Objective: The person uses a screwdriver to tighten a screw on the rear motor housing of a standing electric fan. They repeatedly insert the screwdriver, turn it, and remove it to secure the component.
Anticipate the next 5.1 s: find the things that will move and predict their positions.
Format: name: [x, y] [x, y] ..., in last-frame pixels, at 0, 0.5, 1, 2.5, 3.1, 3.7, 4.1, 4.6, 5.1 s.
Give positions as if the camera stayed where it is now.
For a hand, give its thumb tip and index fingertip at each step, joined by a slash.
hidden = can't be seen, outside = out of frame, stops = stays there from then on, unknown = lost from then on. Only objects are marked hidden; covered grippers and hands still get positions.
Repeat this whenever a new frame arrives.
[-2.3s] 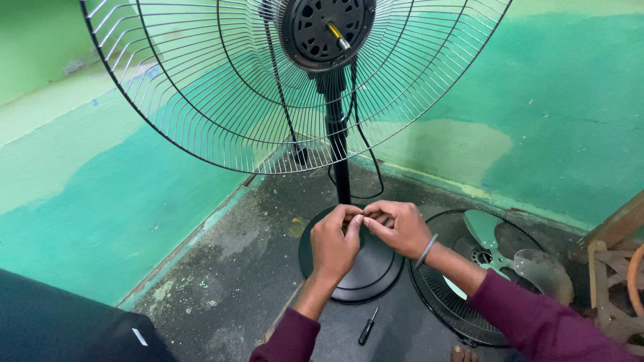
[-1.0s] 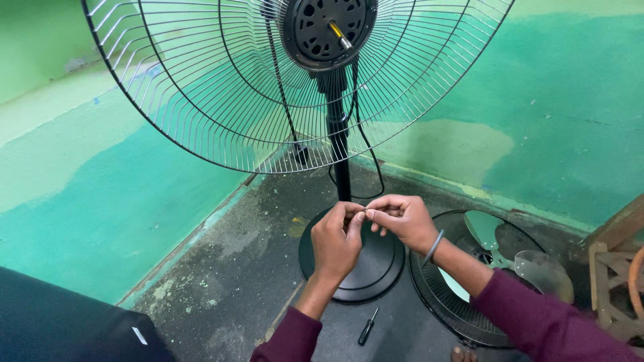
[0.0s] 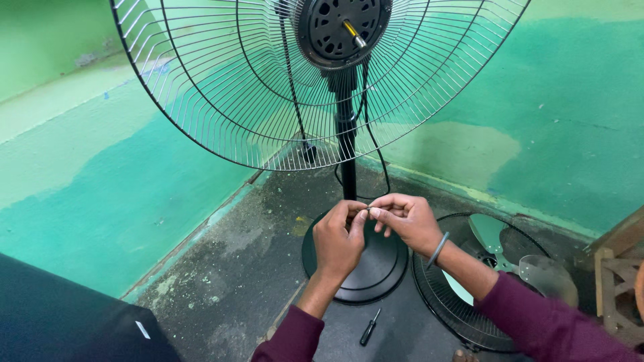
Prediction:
small dark screw: [368, 208] [368, 209] [367, 208] [384, 192] [387, 190] [372, 193] [373, 193] [382, 196] [381, 198]
left hand: [364, 211]/[363, 208] [364, 212]/[362, 210] [363, 211]/[363, 209] [376, 189]/[380, 196] [378, 190]/[384, 197] [364, 189]/[368, 196] [361, 194]/[370, 197] [371, 194]/[375, 196] [370, 196]/[375, 195]
right hand: [376, 212]/[370, 208] [375, 213]/[371, 209] [375, 212]/[371, 207] [389, 197]/[390, 190] [393, 196]/[392, 187] [375, 198]/[376, 190] [378, 200]/[379, 189] [385, 203]/[387, 188] [384, 204]/[385, 192]

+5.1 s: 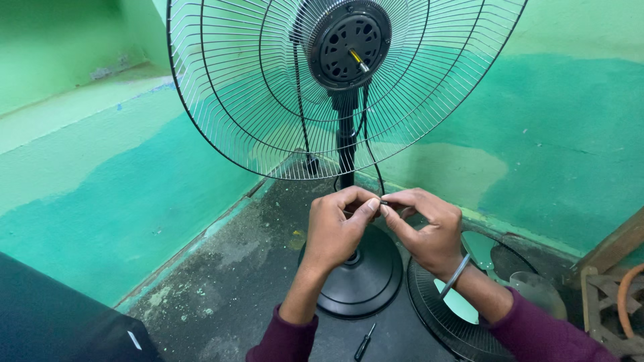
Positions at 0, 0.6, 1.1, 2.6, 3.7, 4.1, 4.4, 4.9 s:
small dark screw: [383, 202] [381, 197] [362, 180] [323, 61] [321, 68] stops
left hand: [373, 201]/[377, 200] [371, 195]/[373, 196] [351, 179]/[358, 179] [270, 169]/[280, 167] [264, 167]/[275, 168] stops
right hand: [385, 208]/[386, 197] [385, 203]/[386, 192] [370, 185]/[369, 176] [322, 69]/[331, 66] [323, 75]/[331, 73] [322, 77]/[331, 75] [323, 76]/[330, 73] [321, 72]/[327, 70]

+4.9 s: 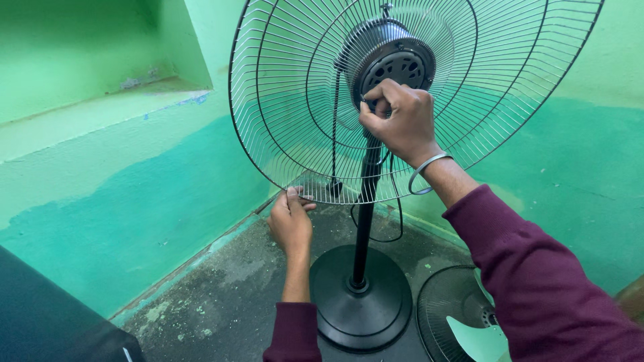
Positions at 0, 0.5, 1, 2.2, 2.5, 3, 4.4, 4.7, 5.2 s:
right hand: [363, 105]/[369, 103] [362, 106]/[367, 104] [361, 103]/[365, 101] [358, 97]/[363, 95] [356, 100]/[363, 98] [354, 98]/[364, 98] [354, 96]/[366, 96] [356, 94]/[367, 91] [357, 97]/[360, 90]

